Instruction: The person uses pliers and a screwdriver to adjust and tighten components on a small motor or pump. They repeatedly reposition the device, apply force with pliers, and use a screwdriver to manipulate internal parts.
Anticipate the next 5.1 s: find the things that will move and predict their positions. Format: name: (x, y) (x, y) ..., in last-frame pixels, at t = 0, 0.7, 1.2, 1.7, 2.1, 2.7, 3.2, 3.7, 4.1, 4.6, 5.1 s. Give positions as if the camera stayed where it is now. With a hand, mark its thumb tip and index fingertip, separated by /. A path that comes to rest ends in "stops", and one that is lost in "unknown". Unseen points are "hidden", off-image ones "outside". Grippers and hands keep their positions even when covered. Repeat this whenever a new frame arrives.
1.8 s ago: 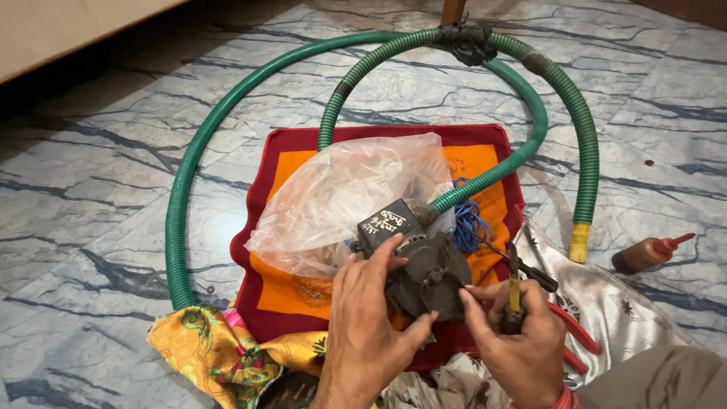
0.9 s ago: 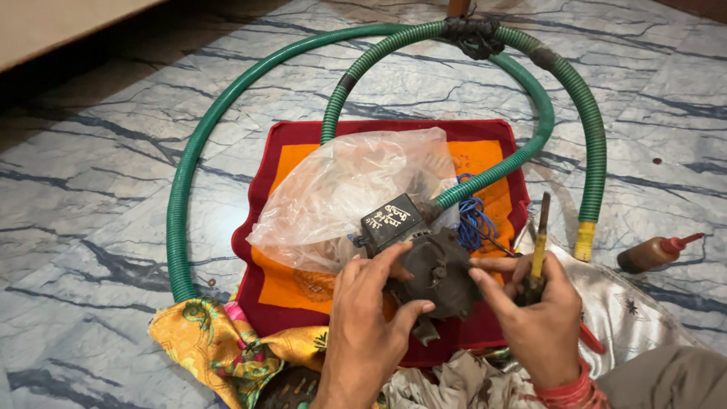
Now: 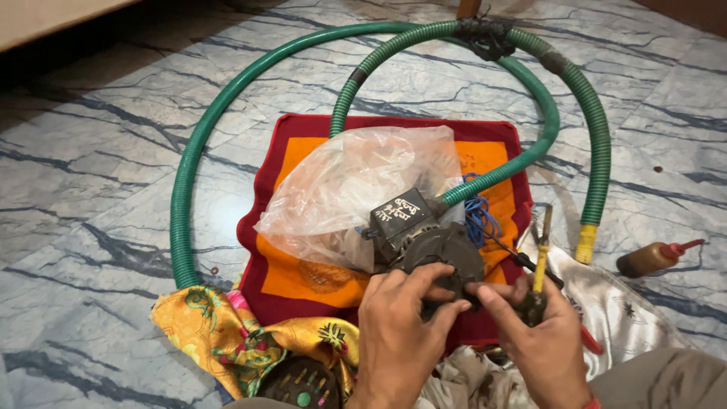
black pump motor with impeller: (427, 248) (434, 248) (445, 246) (456, 252) (451, 252) (448, 251) (441, 252) (441, 256) (439, 251) stops
red-handled pliers: (588, 340) (588, 340) (588, 340) (588, 340) (588, 340) (563, 306) (564, 315) (568, 366) (538, 354) (540, 338) (534, 334)
yellow-shaft screwdriver with dark green handle: (538, 275) (540, 277) (525, 297) (570, 291) (550, 336) (511, 371) stops
left hand: (462, 304)/(447, 267) (442, 296)/(439, 286) (444, 285)/(444, 264) (447, 282)/(451, 269) (448, 276)/(450, 266) (439, 277)/(446, 266) (439, 276)/(442, 268) stops
right hand: (491, 292)/(513, 301) (483, 295)/(518, 305) (470, 310)/(486, 304) (520, 308)/(534, 303) (549, 344)/(538, 331) (559, 324)/(576, 299) (565, 327)/(553, 329) outside/(546, 388) (568, 408)/(525, 359) (566, 387)/(540, 352) (552, 375)/(546, 350)

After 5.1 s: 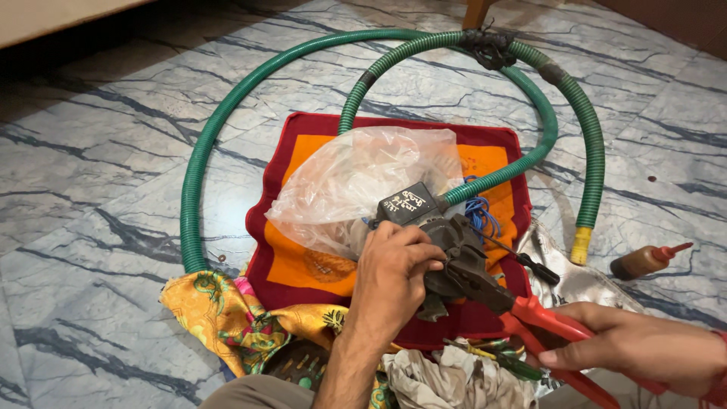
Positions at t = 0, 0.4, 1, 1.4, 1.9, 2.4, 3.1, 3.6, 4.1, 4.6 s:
red-handled pliers: (521, 314) (521, 313) (522, 315) (526, 315) (532, 310) (535, 317) (542, 320) (523, 255) (500, 246) (497, 242)
right hand: (538, 357)/(533, 338) (544, 351)/(542, 338) (541, 352)/(551, 338) (548, 350)/(555, 335) (549, 348)/(540, 328) (545, 358)/(540, 345) (548, 354)/(532, 322) (494, 283)/(521, 256) (485, 260)/(501, 238) (484, 255)/(500, 231)

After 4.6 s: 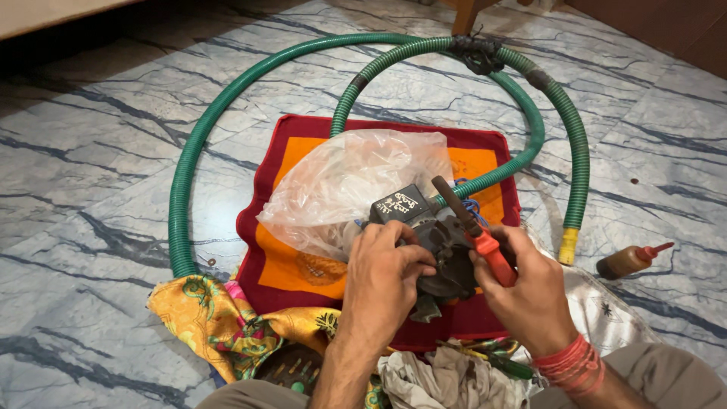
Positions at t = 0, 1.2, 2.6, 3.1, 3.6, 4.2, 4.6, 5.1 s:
red-handled pliers: (485, 244) (508, 257) (517, 312) (513, 315) stops
right hand: (473, 257)/(488, 233) (488, 276)/(500, 258) (520, 335)/(504, 320) (517, 336)/(506, 322) (519, 333)/(513, 326) (520, 332)/(504, 324) (517, 330)/(506, 329) (512, 318)/(495, 332)

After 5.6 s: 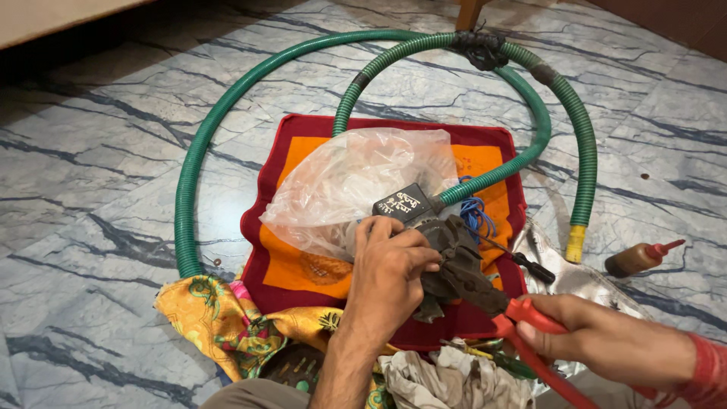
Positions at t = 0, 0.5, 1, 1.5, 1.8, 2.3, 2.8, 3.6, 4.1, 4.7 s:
red-handled pliers: (513, 316) (518, 312) (515, 317) (517, 327) (543, 323) (513, 258) (504, 254) (503, 264) (508, 258) (547, 275)
left hand: (427, 265)/(436, 260) (428, 264)/(438, 261) (428, 265)/(439, 263) (429, 263)/(435, 256) (432, 263)/(435, 255) (434, 261)/(422, 244) (431, 258)/(421, 241) (454, 305)/(433, 224) (446, 292)/(434, 226) (464, 296)/(449, 244)
right hand: (526, 332)/(519, 318) (523, 324)/(521, 320) (518, 330)/(509, 333) (545, 351)/(513, 336) (541, 352)/(533, 321) (483, 277)/(506, 243) (479, 267)/(502, 238) (477, 278)/(502, 249) (478, 274)/(498, 250) (521, 287)/(536, 270)

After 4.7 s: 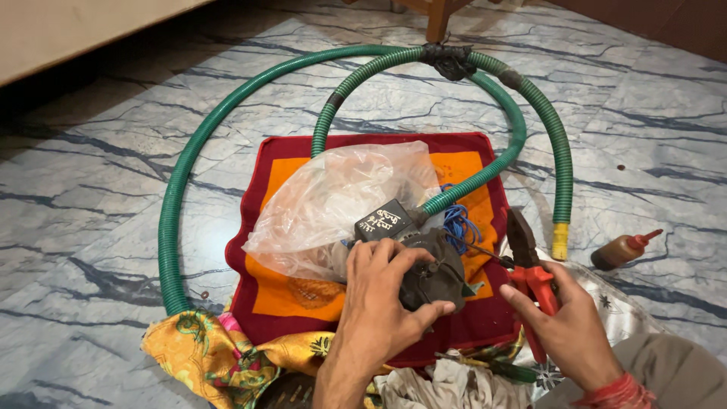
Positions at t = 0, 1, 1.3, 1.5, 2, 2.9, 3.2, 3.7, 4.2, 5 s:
red-handled pliers: (530, 278) (536, 294) (551, 310) (550, 313) (510, 330) (551, 298) (538, 283) (534, 275) (521, 270) (520, 264)
right hand: (506, 293)/(519, 273) (547, 304)/(519, 290) (560, 352)/(532, 314) (558, 366)/(538, 327) (538, 382)/(512, 360) (586, 320)/(562, 312) (558, 293)/(561, 302) (572, 290)/(572, 293) (535, 272)/(571, 282) (520, 263)/(548, 296)

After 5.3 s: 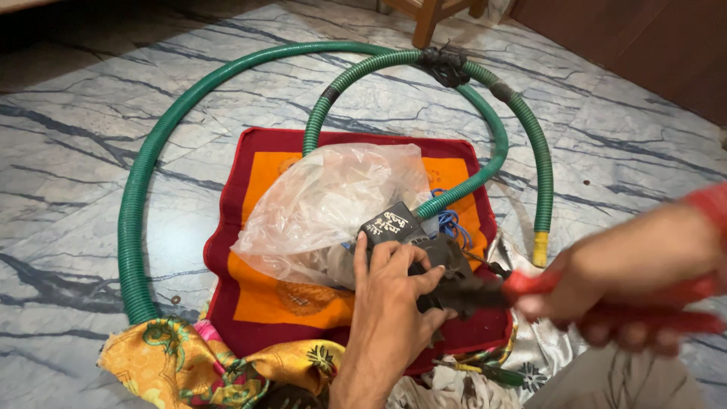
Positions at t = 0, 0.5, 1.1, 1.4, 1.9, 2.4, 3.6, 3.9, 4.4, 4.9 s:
red-handled pliers: (525, 292) (583, 316) (543, 278) (504, 239) (480, 240) (484, 226) (506, 261) (494, 255) (499, 259) (541, 261)
left hand: (449, 319)/(445, 271) (453, 325)/(433, 248) (455, 323)/(425, 249) (457, 321)/(423, 251) (452, 315)/(421, 257) (455, 313)/(423, 264) (452, 314)/(426, 254) (453, 312)/(420, 263) (455, 318)/(423, 251) (450, 313)/(425, 259)
right hand: (526, 318)/(550, 327) (611, 344)/(614, 349) (561, 309)/(564, 312) (480, 290)/(481, 253) (475, 286)/(474, 258) (479, 271)/(478, 240) (477, 288)/(489, 265) (477, 280)/(479, 255) (474, 284)/(484, 258) (549, 284)/(553, 294)

